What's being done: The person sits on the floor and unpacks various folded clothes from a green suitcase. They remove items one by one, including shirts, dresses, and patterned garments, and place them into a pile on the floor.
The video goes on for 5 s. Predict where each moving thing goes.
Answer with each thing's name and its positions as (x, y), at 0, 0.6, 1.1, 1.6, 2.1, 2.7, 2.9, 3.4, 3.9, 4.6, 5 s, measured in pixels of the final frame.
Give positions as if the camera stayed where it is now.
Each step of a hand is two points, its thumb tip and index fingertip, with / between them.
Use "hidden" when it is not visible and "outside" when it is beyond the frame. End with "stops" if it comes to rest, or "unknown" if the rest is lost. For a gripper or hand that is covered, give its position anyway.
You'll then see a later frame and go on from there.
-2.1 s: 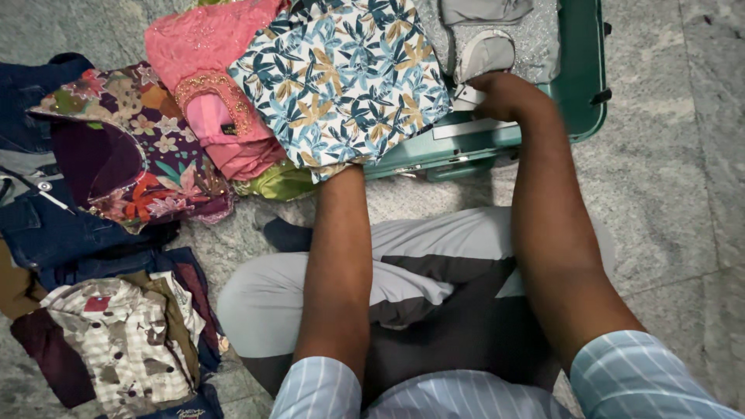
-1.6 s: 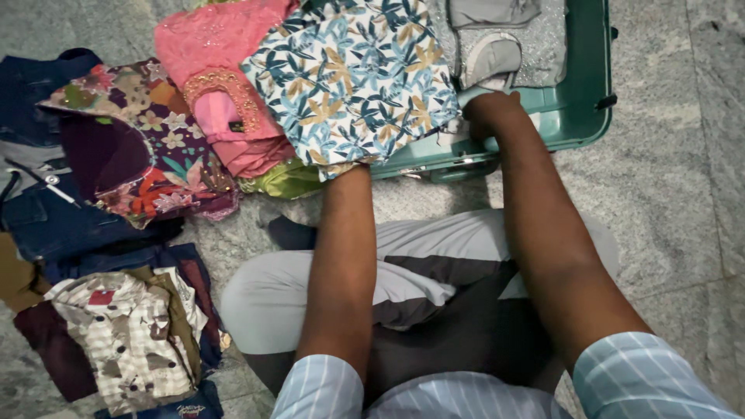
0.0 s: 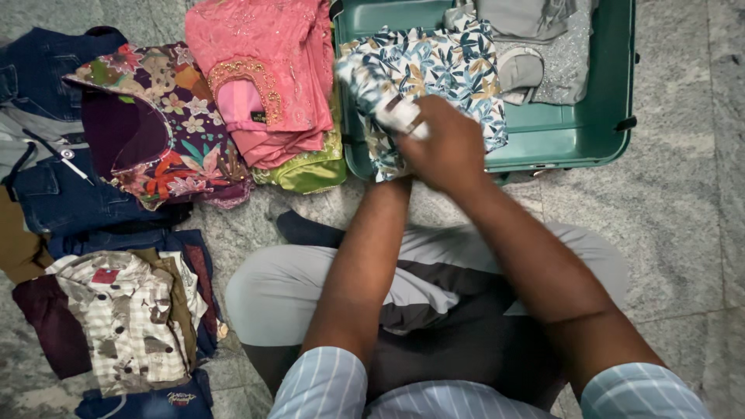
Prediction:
blue and white leaf-print garment: (428, 87) (477, 92) (460, 100) (450, 104) (442, 100) (496, 92) (494, 91) (466, 97) (464, 102) (465, 99) (500, 97)
white belt: (399, 114) (725, 27) (623, 54) (485, 70) (479, 41) (434, 84) (436, 91) (446, 101) stops
left hand: (378, 98)/(399, 77) (365, 91)/(386, 69) (366, 89)/(388, 68) (367, 89)/(387, 67) (366, 89)/(385, 66) (368, 90)/(388, 67) (370, 88)/(390, 64) (379, 79)/(401, 56) (381, 77)/(404, 55) (378, 79)/(400, 52) (375, 79)/(395, 48)
right hand: (399, 128)/(416, 107) (690, 38)/(681, 46) (605, 66)/(606, 73) (487, 80)/(487, 54) (462, 72)/(480, 46) (438, 94)/(443, 66) (438, 91)/(443, 67) (578, 90)/(617, 65) (589, 67)/(585, 71) (569, 88)/(584, 85) (649, 58)/(680, 36)

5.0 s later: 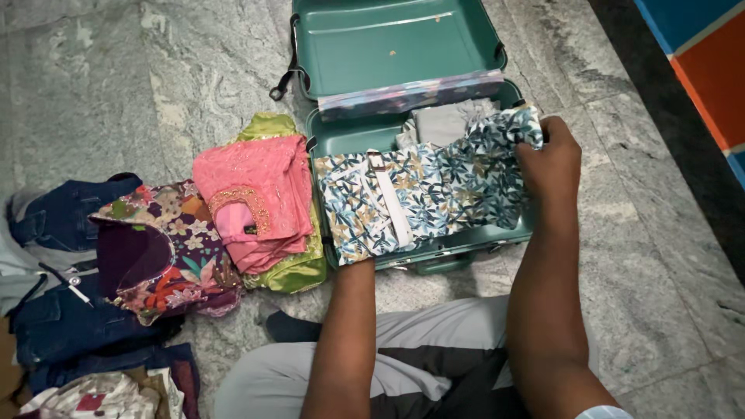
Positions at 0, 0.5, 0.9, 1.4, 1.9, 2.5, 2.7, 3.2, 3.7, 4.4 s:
blue and white leaf-print garment: (431, 192) (384, 193) (377, 200) (345, 201) (260, 294) (178, 220) (179, 221) (161, 241) stops
grey sequined top: (480, 113) (480, 113) (480, 113) (480, 113) (480, 113) (480, 113) (480, 113) (480, 113) (468, 167) (419, 194)
plain grey folded pants: (445, 123) (445, 123) (445, 123) (445, 123) (445, 123) (445, 123) (445, 123) (445, 123) (449, 139) (392, 172)
left hand: (334, 195)/(347, 171) (331, 197)/(342, 168) (335, 213)/(336, 176) (270, 204)/(292, 167) (213, 315)/(209, 296) (186, 261)/(183, 258) (185, 271)/(177, 268) (281, 221)/(270, 215) (413, 181)/(390, 187) (383, 217)/(339, 216)
right hand: (519, 149)/(533, 134) (337, 224)/(331, 191) (340, 226)/(330, 183) (387, 202)/(382, 175) (299, 265)/(291, 241) (174, 248)/(156, 214) (181, 266)/(155, 228) (373, 209)/(387, 172) (479, 174)/(473, 176) (456, 178)/(451, 182)

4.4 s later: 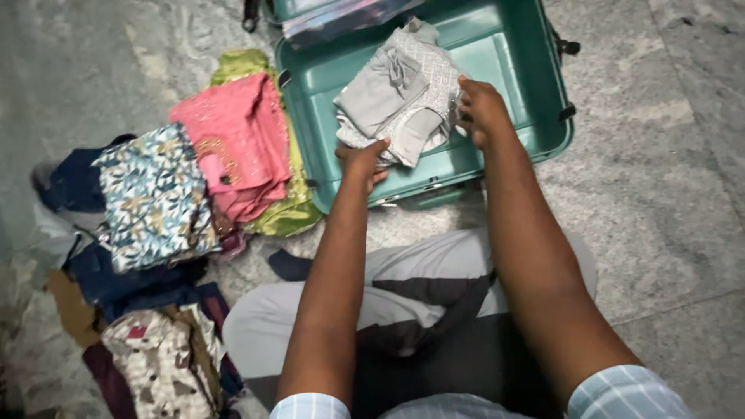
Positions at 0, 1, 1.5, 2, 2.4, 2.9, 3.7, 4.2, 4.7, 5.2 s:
grey sequined top: (410, 111) (410, 97) (388, 92) (382, 95) (382, 96) (393, 104) (362, 78) (383, 94) (387, 107) (391, 111)
plain grey folded pants: (382, 87) (370, 71) (506, 69) (500, 70) (500, 72) (502, 71) (388, 105) hidden hidden hidden
left hand: (384, 140)/(341, 143) (362, 100)/(360, 87) (442, 116)/(436, 83) (409, 93)/(405, 87) (429, 130)/(447, 106) (363, 89)/(384, 71) (325, 56)/(347, 36) (408, 143)/(421, 120) (356, 125)/(327, 131) (360, 134)/(334, 115)
right hand: (464, 80)/(464, 84) (457, 70)/(469, 74) (520, 59)/(516, 50) (520, 57)/(520, 45) (516, 60)/(519, 45) (519, 61)/(521, 47) (407, 120)/(407, 103) (434, 96)/(449, 81) (421, 137)/(436, 133) (417, 91)/(439, 69)

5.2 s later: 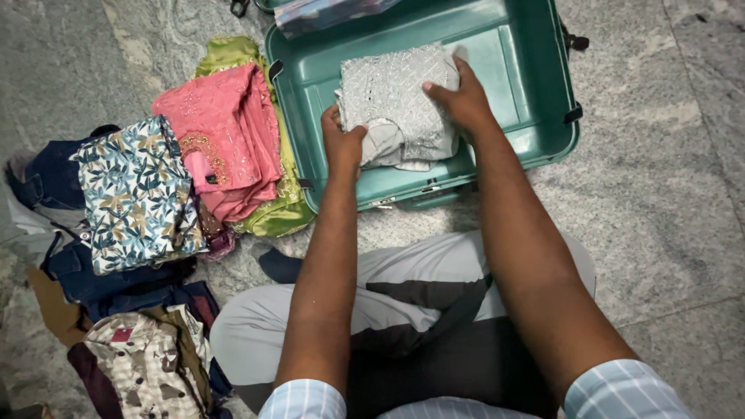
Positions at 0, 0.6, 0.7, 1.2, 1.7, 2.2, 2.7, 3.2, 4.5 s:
grey sequined top: (396, 105) (405, 116) (405, 113) (397, 96) (279, 141) (119, 190) (124, 200) (144, 178) (100, 237)
green suitcase: (419, 87) (419, 87) (419, 87) (419, 87) (419, 87) (419, 87) (419, 87) (419, 87) (398, 104)
left hand: (363, 128)/(337, 106) (360, 129)/(352, 122) (360, 126)/(352, 118) (358, 113)/(360, 111) (240, 189)/(234, 181) (85, 241)/(90, 230) (89, 216)/(48, 223) (159, 195)/(128, 176) (256, 27)/(231, 14)
right hand: (426, 86)/(449, 62) (439, 92)/(461, 92) (438, 89)/(469, 96) (411, 75)/(411, 79) (324, 175)/(320, 129) (172, 200)/(179, 162) (148, 179)/(141, 137) (161, 198)/(137, 173) outside

